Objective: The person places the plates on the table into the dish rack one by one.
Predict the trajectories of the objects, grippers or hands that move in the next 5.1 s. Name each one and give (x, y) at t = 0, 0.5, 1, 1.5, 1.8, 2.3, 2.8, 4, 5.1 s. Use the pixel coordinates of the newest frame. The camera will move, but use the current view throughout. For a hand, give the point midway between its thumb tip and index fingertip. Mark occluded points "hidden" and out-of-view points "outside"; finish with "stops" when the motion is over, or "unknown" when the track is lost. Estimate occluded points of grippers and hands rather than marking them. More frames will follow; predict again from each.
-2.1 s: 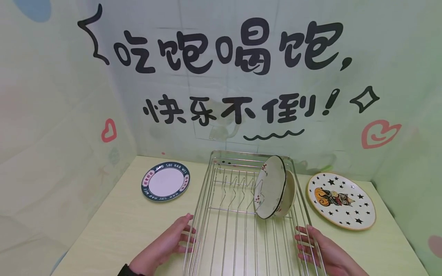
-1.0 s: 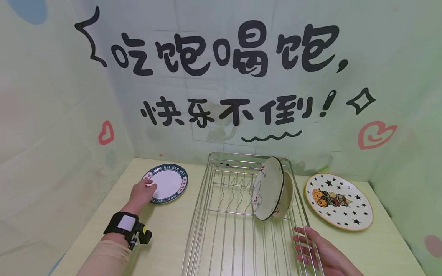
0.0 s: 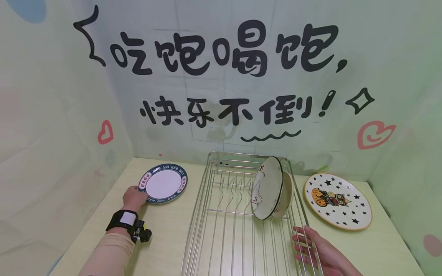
small white plate with teal lettered rim: (163, 183) (162, 183) (158, 185) (162, 180) (168, 181) (182, 185) (209, 206) (224, 240) (229, 237)
left hand: (141, 190) (140, 190) (136, 192) (139, 189) (144, 189) (159, 190) (180, 197) (196, 214) (198, 212)
right hand: (291, 224) (291, 224) (291, 224) (291, 224) (291, 224) (291, 225) (291, 224) (305, 216) (257, 233)

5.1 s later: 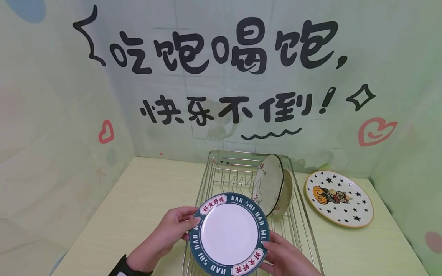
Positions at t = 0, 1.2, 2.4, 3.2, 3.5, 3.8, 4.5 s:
small white plate with teal lettered rim: (229, 235) (238, 233) (283, 186) (275, 158) (270, 163) (267, 162) (261, 173)
left hand: (199, 210) (205, 215) (197, 217) (197, 219) stops
right hand: (258, 231) (264, 216) (306, 175) (287, 143) (279, 146) (275, 146) (271, 146)

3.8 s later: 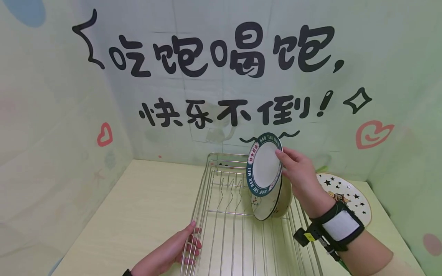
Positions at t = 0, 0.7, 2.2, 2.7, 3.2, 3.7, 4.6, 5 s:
small white plate with teal lettered rim: (265, 165) (260, 175) (260, 169) (255, 174) (251, 183) (246, 188) stops
right hand: (273, 148) (269, 148) (264, 143) (258, 147) (251, 156) (246, 161) (246, 165) (249, 167)

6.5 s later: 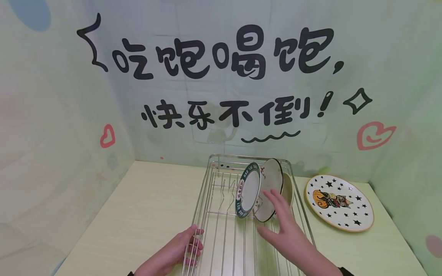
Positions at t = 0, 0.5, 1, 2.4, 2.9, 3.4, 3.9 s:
right hand: (256, 204) (316, 195) (345, 203) unknown

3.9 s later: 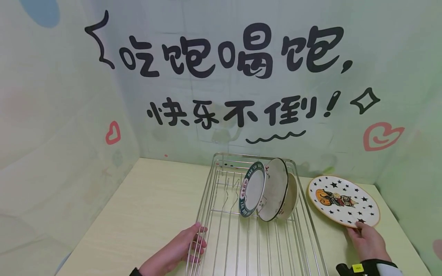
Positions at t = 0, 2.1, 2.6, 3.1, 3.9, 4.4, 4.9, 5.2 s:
orange-rimmed plate with stars, cat and pumpkin: (343, 202) hidden hidden hidden (266, 167) (257, 170) (252, 170) (251, 172)

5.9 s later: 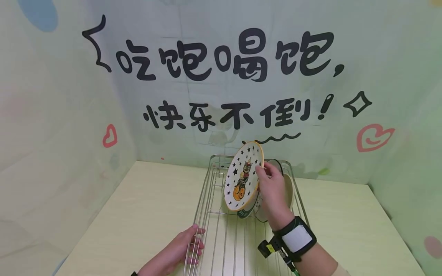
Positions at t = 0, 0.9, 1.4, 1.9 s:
orange-rimmed plate with stars, cat and pumpkin: (244, 176) (234, 177) (232, 181) (231, 184)
right hand: (254, 163) (238, 163) (235, 167) (234, 171)

